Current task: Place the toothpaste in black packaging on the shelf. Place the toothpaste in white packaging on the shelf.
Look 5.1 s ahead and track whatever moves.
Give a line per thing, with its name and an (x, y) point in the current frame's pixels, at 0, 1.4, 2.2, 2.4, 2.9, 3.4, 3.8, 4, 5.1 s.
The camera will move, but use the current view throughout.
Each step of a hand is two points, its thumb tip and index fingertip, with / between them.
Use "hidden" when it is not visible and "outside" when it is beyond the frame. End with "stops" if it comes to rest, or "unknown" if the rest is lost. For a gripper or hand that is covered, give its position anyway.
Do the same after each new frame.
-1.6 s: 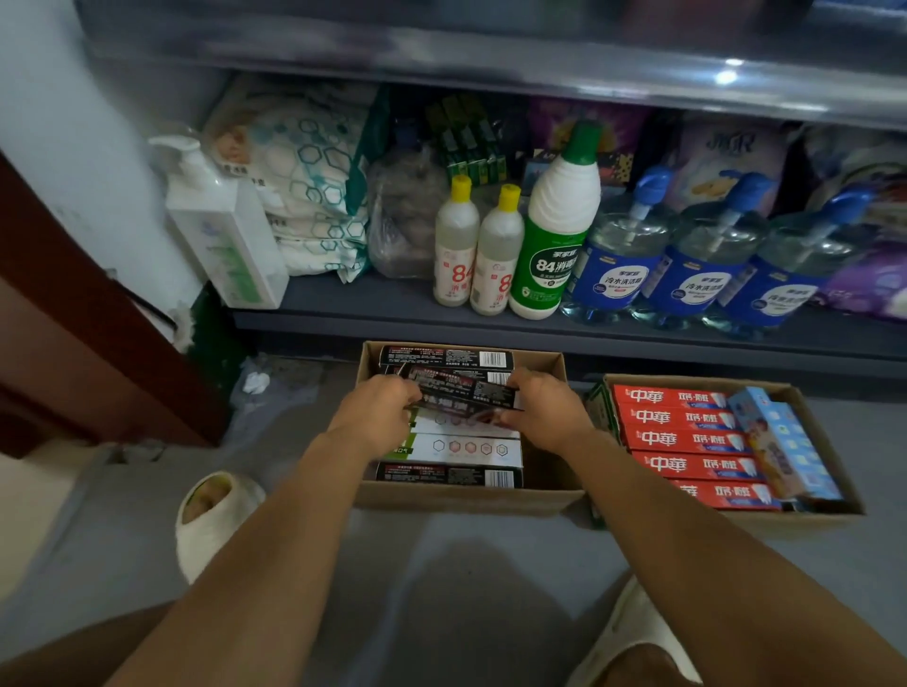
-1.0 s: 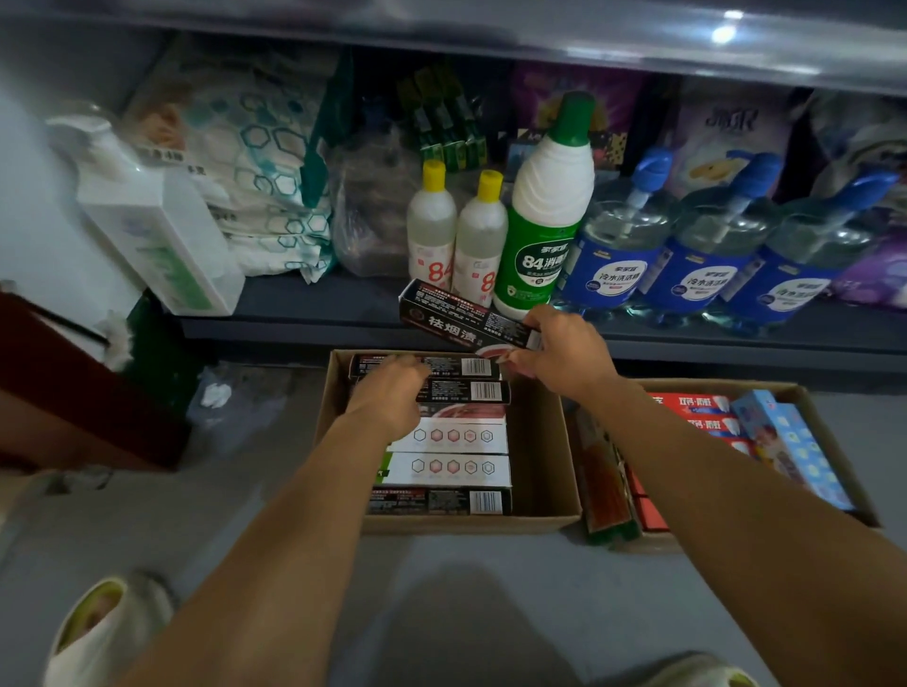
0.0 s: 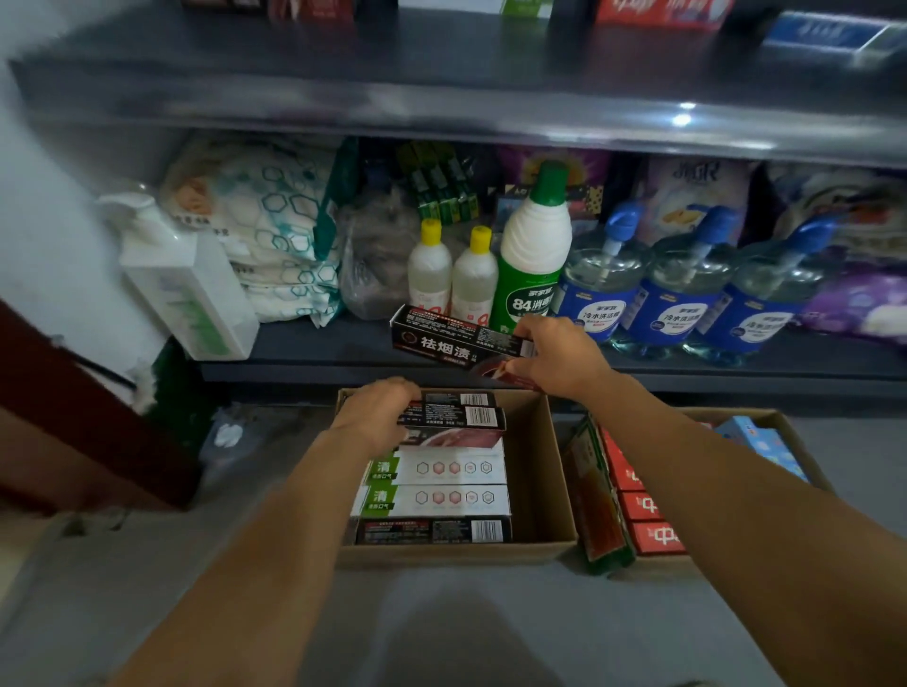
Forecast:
black toothpaste box: (461, 344) outside outside outside outside outside stops
black toothpaste box: (437, 422) (202, 6) (197, 22) (202, 21) (249, 21) (267, 17) (270, 20) (269, 16) outside
left hand: (402, 428)/(422, 394) (129, 0)/outside (129, 13)/outside (137, 11)/outside (191, 8)/outside (218, 1)/outside outside outside (362, 381)/(387, 363)
right hand: (506, 365)/(517, 341) outside outside outside outside outside (410, 6)/(393, 14) (409, 7)/(393, 13) (494, 355)/(475, 354)

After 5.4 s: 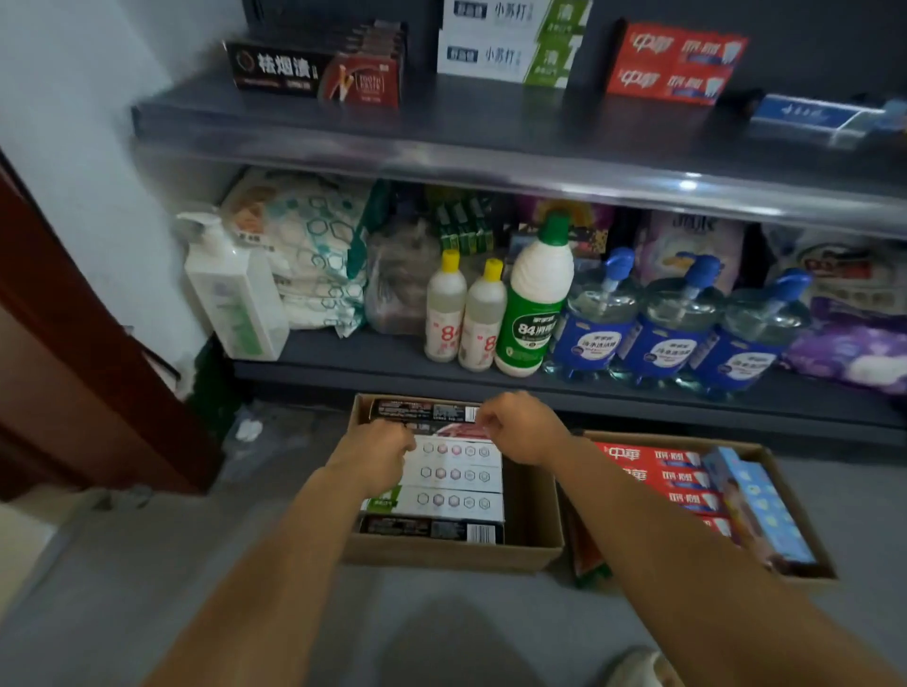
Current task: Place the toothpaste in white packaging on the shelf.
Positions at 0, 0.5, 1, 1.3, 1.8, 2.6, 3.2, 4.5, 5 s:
black toothpaste box: (428, 416) (428, 416) (421, 417) (437, 405) (441, 417) (477, 382) (510, 220) (311, 84) (308, 78)
white and green toothpaste box: (437, 503) (437, 503) (437, 503) (437, 503) (442, 504) (447, 456) (429, 320) (273, 181) (277, 178)
left hand: (396, 450)/(412, 444) (409, 463)/(423, 448) (410, 492)/(426, 468) (415, 507)/(432, 479) (423, 520)/(431, 481) (427, 464)/(437, 434) (407, 317)/(425, 288) (263, 188)/(283, 168) (271, 188)/(290, 167)
right hand: (494, 424)/(479, 427) (471, 420)/(461, 400) (460, 431)/(461, 400) (474, 429)/(481, 404) (475, 438)/(483, 411) (519, 393)/(518, 368) (571, 233)/(564, 204) (351, 79)/(347, 64) (361, 72)/(361, 70)

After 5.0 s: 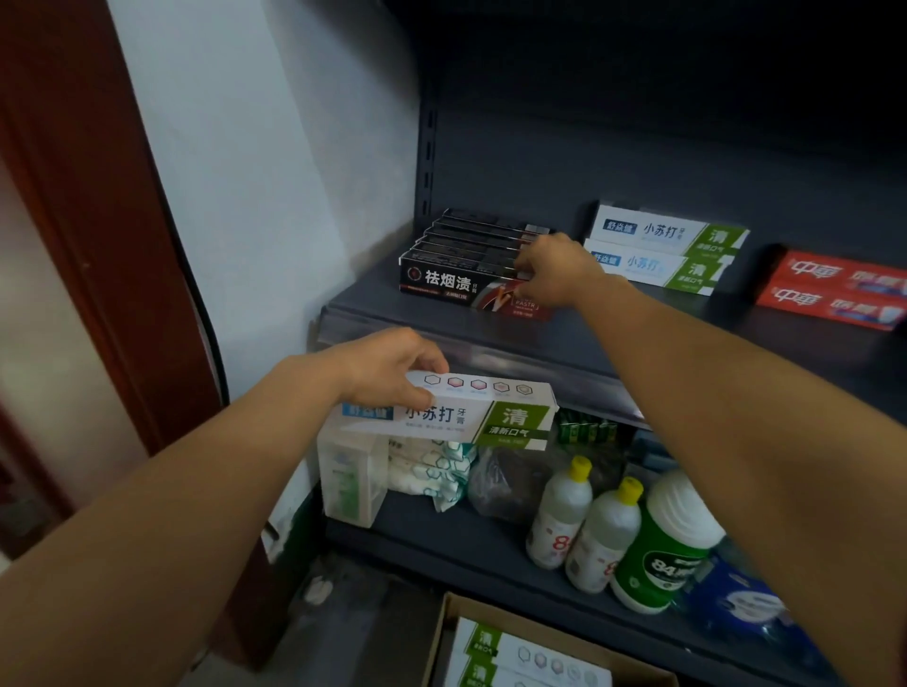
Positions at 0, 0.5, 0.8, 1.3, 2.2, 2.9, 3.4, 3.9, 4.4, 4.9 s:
white and green toothpaste box: (446, 409) (555, 403) (637, 361) (707, 309) (652, 281) (654, 277) (671, 278) stops
left hand: (432, 405)/(451, 382) (542, 397)/(560, 372) (629, 352)/(642, 330) (706, 299)/(708, 276) (646, 267)/(652, 258) (651, 259)/(657, 250) (676, 278)/(685, 275) (731, 372)/(742, 370) (728, 617)/(727, 610) outside
right hand: (526, 289)/(525, 286) (666, 321)/(652, 301) (783, 324)/(757, 317) (858, 307)/(829, 299) (773, 305)/(760, 302) (762, 304)/(750, 302) (782, 323)/(762, 324) (846, 380)/(811, 379) (821, 603)/(779, 589) outside

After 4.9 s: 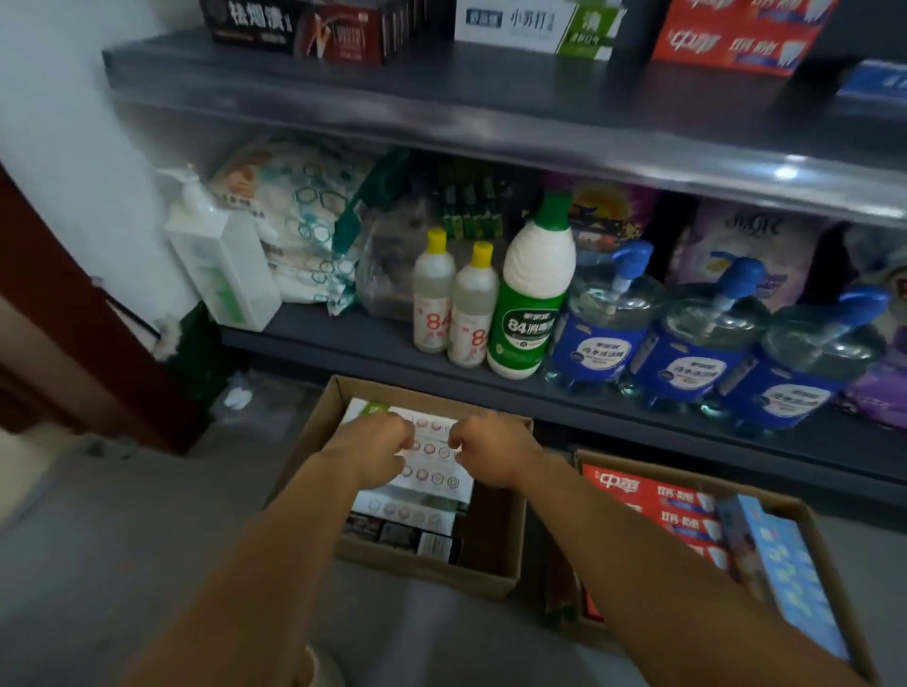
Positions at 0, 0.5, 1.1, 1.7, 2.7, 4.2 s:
black toothpaste box: (397, 535) (397, 535) (397, 535) (402, 538) (409, 524) (273, 37)
white and green toothpaste box: (421, 479) (421, 479) (407, 468) (409, 423) (399, 416) outside
left hand: (402, 453)/(410, 439) (384, 490)/(392, 470) (373, 514)/(387, 489) (381, 539)/(396, 503) (375, 528)/(385, 523) (199, 4)/outside
right hand: (458, 451)/(447, 438) (439, 506)/(435, 452) (434, 485)/(439, 459) (461, 440)/(466, 416) (448, 436)/(451, 402) outside

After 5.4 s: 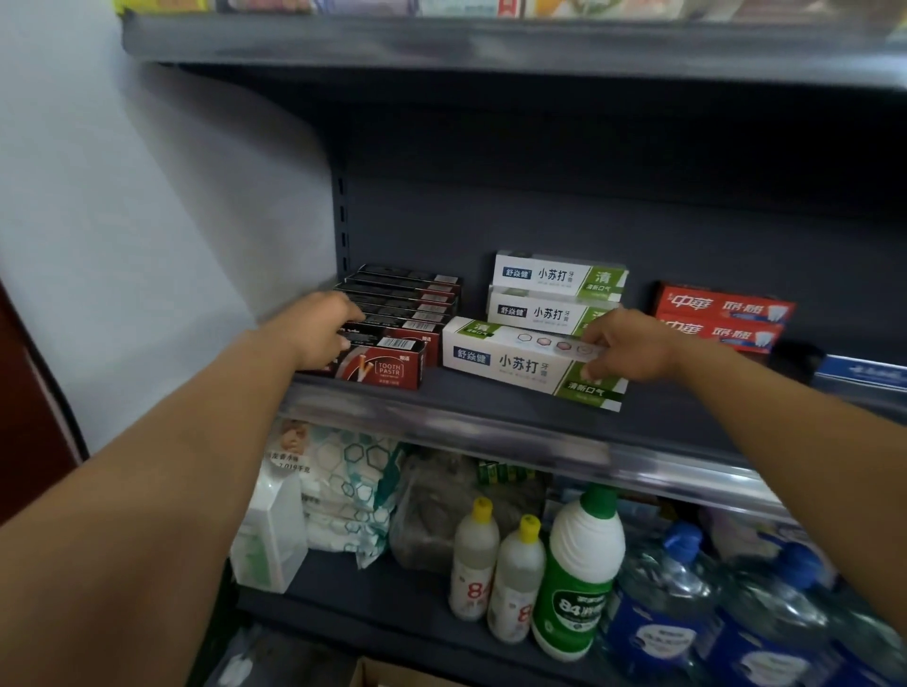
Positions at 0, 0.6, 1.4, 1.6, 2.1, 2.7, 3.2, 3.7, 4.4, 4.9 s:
black toothpaste box: (361, 358) (333, 354) stops
white and green toothpaste box: (531, 363) (586, 355) (564, 326) (563, 325) (558, 318) (561, 321) (562, 333) stops
left hand: (345, 340)/(362, 307) (482, 338)/(499, 316) (493, 334)/(499, 316) (496, 330)/(500, 313) (498, 334)/(501, 317) (497, 338)/(499, 320) (508, 337)/(511, 321) (540, 447)/(549, 436) outside outside
right hand: (582, 372)/(581, 357) (631, 363)/(626, 346) (603, 324)/(598, 313) (600, 322)/(601, 315) (590, 320)/(598, 319) (595, 321)/(601, 316) (599, 328)/(594, 307) (679, 442)/(649, 431) outside outside

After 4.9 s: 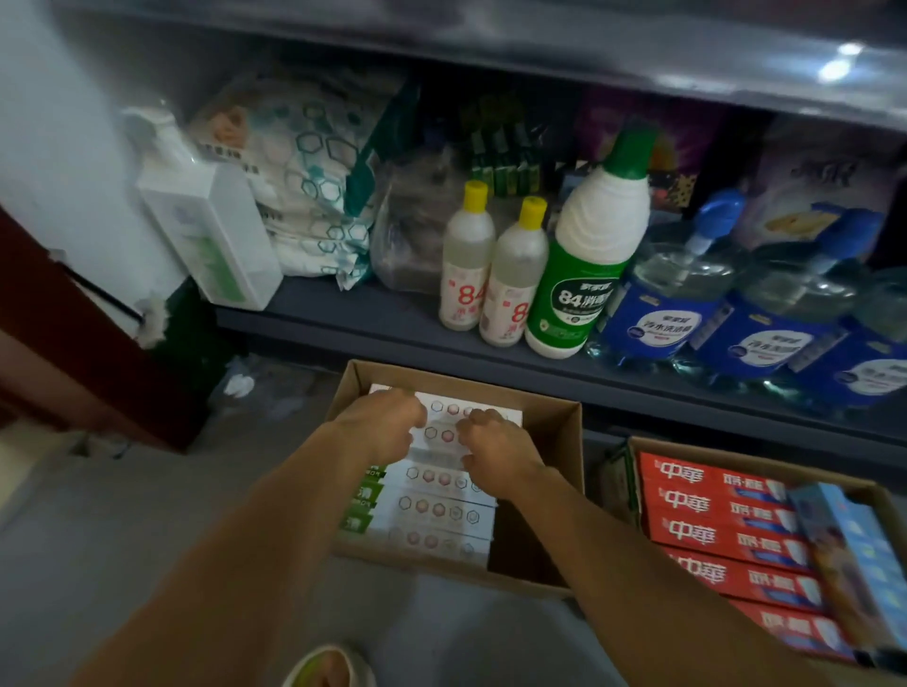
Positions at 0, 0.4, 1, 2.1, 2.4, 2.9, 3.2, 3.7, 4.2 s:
white and green toothpaste box: (439, 438) (439, 438) (450, 409) (454, 363) (456, 354) (528, 304) (634, 182) outside outside
white and green toothpaste box: (446, 409) (446, 409) (446, 409) (442, 429) (438, 434) (470, 401) (541, 312) outside outside
left hand: (412, 432)/(423, 414) (395, 438)/(408, 421) (397, 450)/(413, 431) (418, 440)/(440, 405) (413, 446)/(434, 413) (438, 408)/(472, 356) (498, 303)/(548, 242) outside outside
right hand: (468, 450)/(461, 425) (454, 467)/(453, 411) (493, 423)/(495, 397) (496, 375)/(497, 348) (498, 370)/(498, 345) (609, 320)/(601, 279) (806, 184)/(785, 140) outside outside

